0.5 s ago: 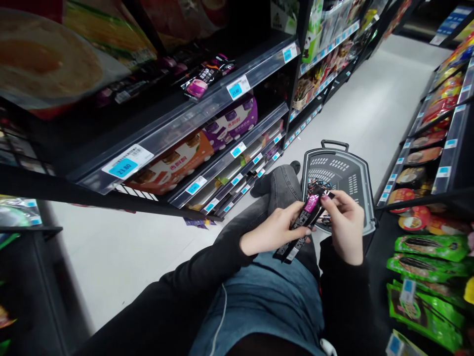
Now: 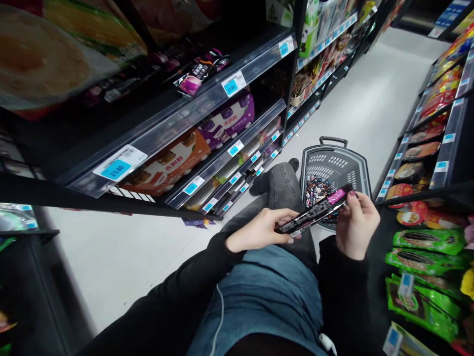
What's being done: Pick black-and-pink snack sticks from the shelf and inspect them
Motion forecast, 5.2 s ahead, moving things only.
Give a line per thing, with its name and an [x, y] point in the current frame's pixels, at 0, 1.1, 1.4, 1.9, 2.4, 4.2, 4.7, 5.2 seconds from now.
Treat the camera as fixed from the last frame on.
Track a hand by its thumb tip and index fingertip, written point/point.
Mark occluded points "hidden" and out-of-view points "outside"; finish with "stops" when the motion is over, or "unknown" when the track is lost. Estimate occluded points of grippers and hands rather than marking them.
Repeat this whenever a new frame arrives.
black-and-pink snack stick: [315, 213] [304, 209] [293, 223] [310, 216] [317, 230] [330, 221] hidden hidden
black-and-pink snack stick: [120, 85] [120, 85] [120, 85] [120, 85] [120, 85] [83, 77] [82, 65] [73, 78]
left hand: [296, 244]/[306, 223] [282, 209]/[280, 199] [299, 231]/[292, 226] [290, 240]/[291, 236] [283, 233]/[294, 240] [117, 104]/[102, 89] [107, 74]/[114, 75] [147, 126]/[175, 132]
right hand: [348, 192]/[348, 195] [337, 209]/[349, 203] [310, 211]/[315, 201] [337, 199]/[344, 190] [368, 222]/[368, 215] [313, 218]/[317, 228] unknown

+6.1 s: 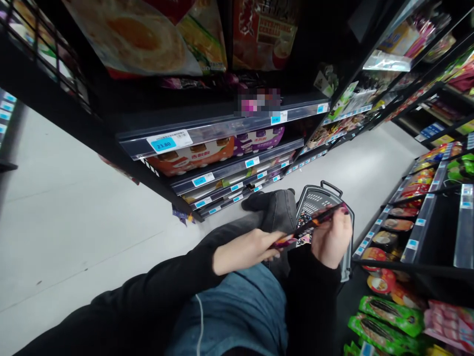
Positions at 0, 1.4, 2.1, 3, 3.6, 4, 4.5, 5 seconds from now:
black-and-pink snack stick: [310, 226] [290, 220] [283, 222] [288, 221] [288, 230] [302, 231] [296, 228] [288, 232]
left hand: [283, 258]/[285, 251] [266, 223]/[269, 215] [264, 219]/[262, 222] [257, 214]/[265, 204] [252, 226]/[253, 223] [251, 225]/[258, 231] [259, 221]/[265, 212] [268, 238]/[274, 217]
right hand: [340, 206]/[333, 209] [313, 232]/[314, 225] [311, 238]/[306, 239] [320, 233]/[327, 227] [329, 243]/[330, 241] [337, 243]/[340, 252] [339, 240]/[345, 238] [325, 231]/[330, 221]

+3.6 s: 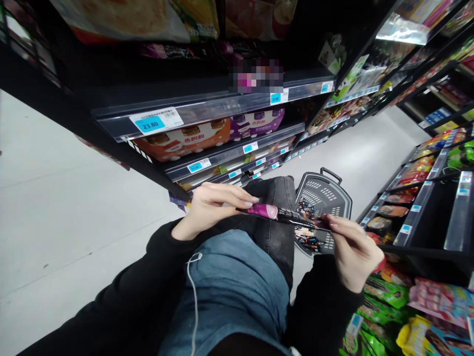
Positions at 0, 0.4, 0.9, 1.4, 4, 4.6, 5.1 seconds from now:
black-and-pink snack stick: [287, 216] [303, 217] [296, 214] [287, 219] hidden hidden hidden
black-and-pink snack stick: [178, 50] [178, 50] [178, 50] [178, 50] [206, 77] [280, 222] [290, 212]
left hand: [249, 212]/[250, 209] [249, 210]/[255, 217] [257, 206]/[263, 197] [266, 224]/[272, 203] [225, 46]/[222, 61] [299, 226]/[294, 216] [272, 224]/[274, 207]
right hand: [329, 228]/[330, 226] [338, 229]/[340, 238] [339, 226]/[346, 224] [325, 217]/[330, 208] [317, 210]/[312, 212] [309, 195]/[307, 193] [320, 205]/[324, 196]

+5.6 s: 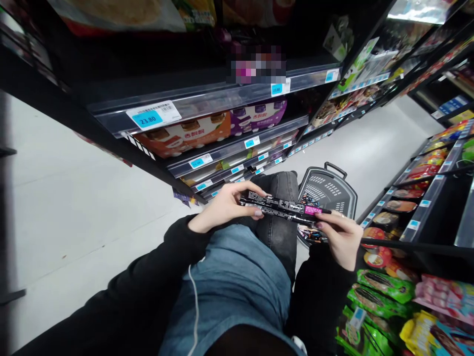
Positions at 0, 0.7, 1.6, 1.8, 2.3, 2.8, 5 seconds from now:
black-and-pink snack stick: [283, 208] [281, 213] [279, 216] [279, 216] [277, 225] [288, 235] hidden
black-and-pink snack stick: [257, 66] [257, 66] [257, 66] [257, 66] [257, 66] [257, 66] [253, 51]
left hand: [262, 214]/[264, 197] [260, 206]/[259, 200] [279, 218]/[284, 211] [280, 220]/[285, 208] [290, 223]/[281, 229] [259, 265]/[271, 246] [251, 60]/[249, 53]
right hand: [314, 220]/[316, 216] [320, 219]/[322, 218] [305, 213]/[304, 211] [305, 211]/[303, 210] [308, 217]/[306, 218] [325, 207]/[328, 208] unknown

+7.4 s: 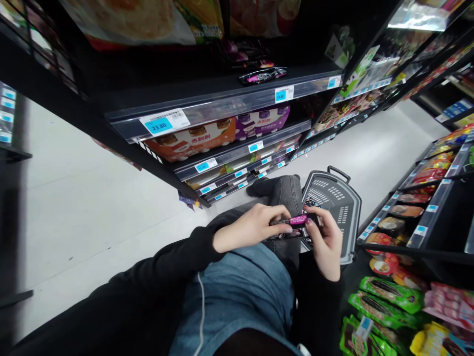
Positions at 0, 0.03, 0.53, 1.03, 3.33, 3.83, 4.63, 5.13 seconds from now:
black-and-pink snack stick: [283, 225] [283, 226] [295, 235] [297, 242] [318, 231] hidden hidden hidden
black-and-pink snack stick: [263, 75] [263, 75] [263, 75] [263, 75] [260, 51] [319, 163] [304, 225] [302, 225]
left hand: [292, 230]/[288, 225] [292, 231]/[288, 226] [264, 266]/[280, 247] [272, 253]/[276, 243] [253, 71]/[251, 59] [303, 193]/[292, 180] [299, 230]/[295, 245] [300, 238]/[295, 244]
right hand: [308, 221]/[305, 210] [309, 220]/[305, 210] [329, 217]/[328, 203] [343, 245]/[334, 237] [317, 225]/[312, 231] [343, 200]/[339, 186] [339, 205]/[332, 214] [323, 210]/[325, 206]

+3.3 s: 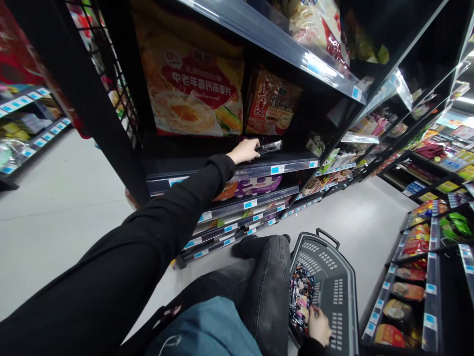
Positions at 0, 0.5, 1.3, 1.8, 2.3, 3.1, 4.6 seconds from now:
black-and-pink snack stick: [265, 147] [305, 228] [295, 293] [293, 292] [286, 293] [284, 290] hidden
left hand: [259, 157]/[259, 151] [291, 255]/[283, 242] [289, 298]/[285, 323] [289, 310]/[286, 322] [278, 323]/[275, 322] [268, 311]/[269, 299] [245, 198]/[245, 201]
right hand: [312, 302]/[307, 312] [328, 265]/[324, 251] [326, 271]/[322, 282] [312, 276]/[314, 273] [313, 281]/[312, 278] [322, 288]/[310, 270] unknown

